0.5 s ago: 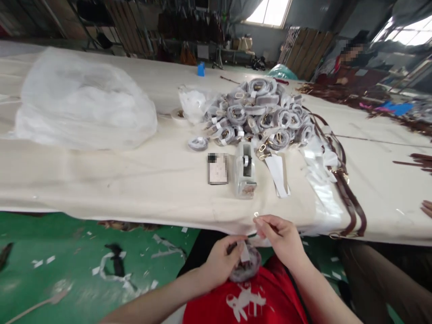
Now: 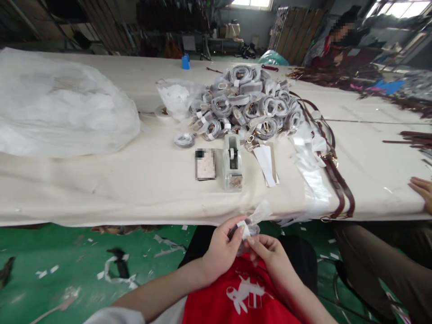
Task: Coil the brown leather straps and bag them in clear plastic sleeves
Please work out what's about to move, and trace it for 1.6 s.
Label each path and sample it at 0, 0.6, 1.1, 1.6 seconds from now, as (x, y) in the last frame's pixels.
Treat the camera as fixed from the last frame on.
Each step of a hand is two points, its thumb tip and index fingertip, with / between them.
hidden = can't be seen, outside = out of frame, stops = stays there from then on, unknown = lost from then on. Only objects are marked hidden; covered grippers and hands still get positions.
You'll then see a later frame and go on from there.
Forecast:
coiled strap in clear sleeve: (244, 236) (248, 231) (248, 234) (255, 248)
left hand: (242, 229)/(245, 219) (251, 231)/(249, 218) (255, 229)/(248, 215) (261, 242)/(260, 225)
right hand: (248, 238)/(247, 251) (251, 237)/(250, 250) (255, 240)/(251, 250) (261, 240)/(254, 242)

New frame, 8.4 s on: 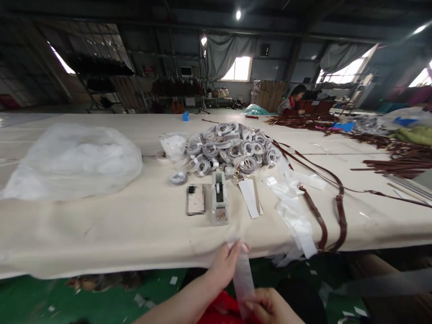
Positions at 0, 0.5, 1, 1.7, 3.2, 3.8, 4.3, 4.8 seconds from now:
clear plastic sleeve: (242, 277) (247, 274) (252, 271) (249, 272) (266, 289) (258, 308) (261, 308) (260, 299)
brown leather strap with gold buckle: (340, 196) (340, 196) (340, 196) (340, 196) (293, 223) (272, 236) (275, 243) (277, 242)
right hand: (241, 306)/outside outside/(427, 248) (276, 267)/(268, 276) (248, 284)/(243, 290) (291, 251)/(295, 254) (256, 262)/(254, 267) (253, 299)/(249, 289) (262, 273)/(262, 271)

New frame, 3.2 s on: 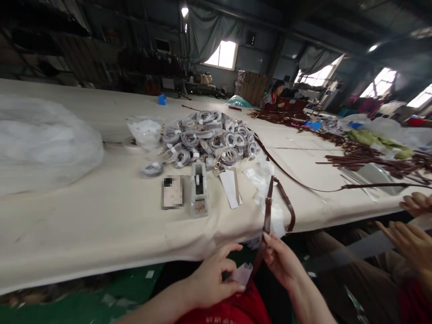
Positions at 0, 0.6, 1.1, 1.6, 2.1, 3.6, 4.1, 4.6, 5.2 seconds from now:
clear plastic sleeve: (241, 275) (234, 294) (236, 294) (236, 286) (236, 299) (232, 302) (230, 322) (234, 319) (234, 315)
brown leather strap with gold buckle: (268, 212) (249, 225) (251, 232) (254, 231) (253, 235) (239, 243) (246, 244) (251, 239) (263, 235)
left hand: (242, 294)/(229, 287) (231, 319)/(214, 309) (237, 302)/(223, 311) (236, 290)/(222, 303) (237, 306)/(222, 313) (232, 309)/(219, 317) outside outside outside
right hand: (265, 237)/(268, 240) (233, 252)/(231, 256) (229, 287)/(226, 277) (238, 261)/(238, 259) (251, 250)/(238, 261) (230, 278)/(237, 288) (234, 321)/(239, 301) (229, 294)/(247, 295) (238, 285)/(253, 294)

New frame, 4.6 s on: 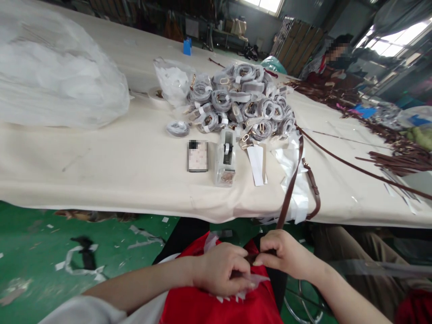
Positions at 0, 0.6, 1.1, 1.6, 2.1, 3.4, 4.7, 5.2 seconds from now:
clear plastic sleeve: (254, 281) (253, 277) (251, 275) (255, 277) (252, 270) (244, 247) stops
brown leather strap with gold buckle: (282, 221) (297, 220) (290, 220) (294, 224) (293, 220) (339, 223) hidden hidden
left hand: (253, 292)/(238, 286) (252, 288)/(237, 283) (251, 285)/(237, 281) (255, 287)/(243, 283) (255, 282)/(240, 276) (238, 251)/(238, 249) (239, 253)/(238, 248) (246, 254)/(244, 248)
right hand: (252, 261)/(267, 265) (260, 256)/(273, 266) (253, 260)/(261, 271) (253, 262)/(268, 271) (263, 254)/(272, 259) (312, 226)/(302, 227) unknown

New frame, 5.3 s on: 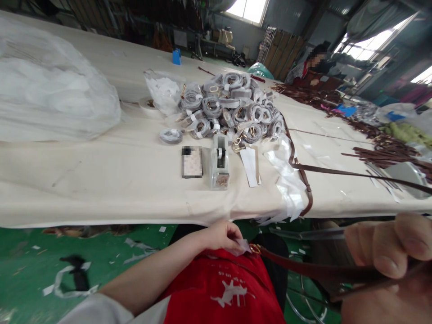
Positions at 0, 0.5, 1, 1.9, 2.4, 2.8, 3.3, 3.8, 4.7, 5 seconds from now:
clear plastic sleeve: (243, 246) (247, 251) (249, 250) (244, 244) (248, 231) (248, 232) hidden hidden (254, 252) (253, 256)
brown leather strap with gold buckle: hidden (351, 268) (354, 213) (267, 223) (269, 222) (271, 225) (274, 206) (270, 213) (277, 229) (275, 228)
left hand: (244, 255)/(242, 246) (249, 261)/(251, 246) (251, 253)/(255, 251) (255, 226)/(260, 245) (259, 238)/(254, 243) (261, 238)/(256, 245) unknown

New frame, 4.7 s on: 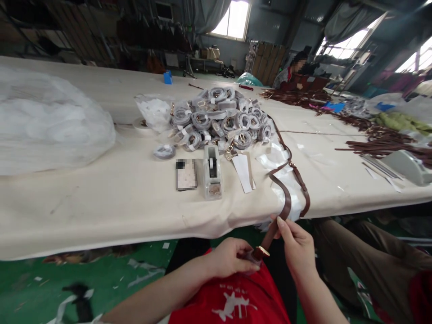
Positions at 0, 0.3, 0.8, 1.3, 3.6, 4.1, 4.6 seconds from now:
clear plastic sleeve: (251, 260) (250, 265) (250, 261) (258, 263) hidden hidden (268, 230)
brown leather strap with gold buckle: (271, 234) (270, 233) (273, 232) (281, 234) (263, 213) (273, 220) (295, 192)
left hand: (261, 273)/(258, 262) (262, 268)/(259, 262) (258, 286)/(260, 266) (254, 262)/(246, 276) unknown
right hand: (278, 221)/(271, 218) (276, 219)/(270, 217) (279, 217)/(274, 215) (289, 216)/(284, 215) (265, 224)/(258, 220) (268, 231)/(258, 218) (283, 197)/(265, 182)

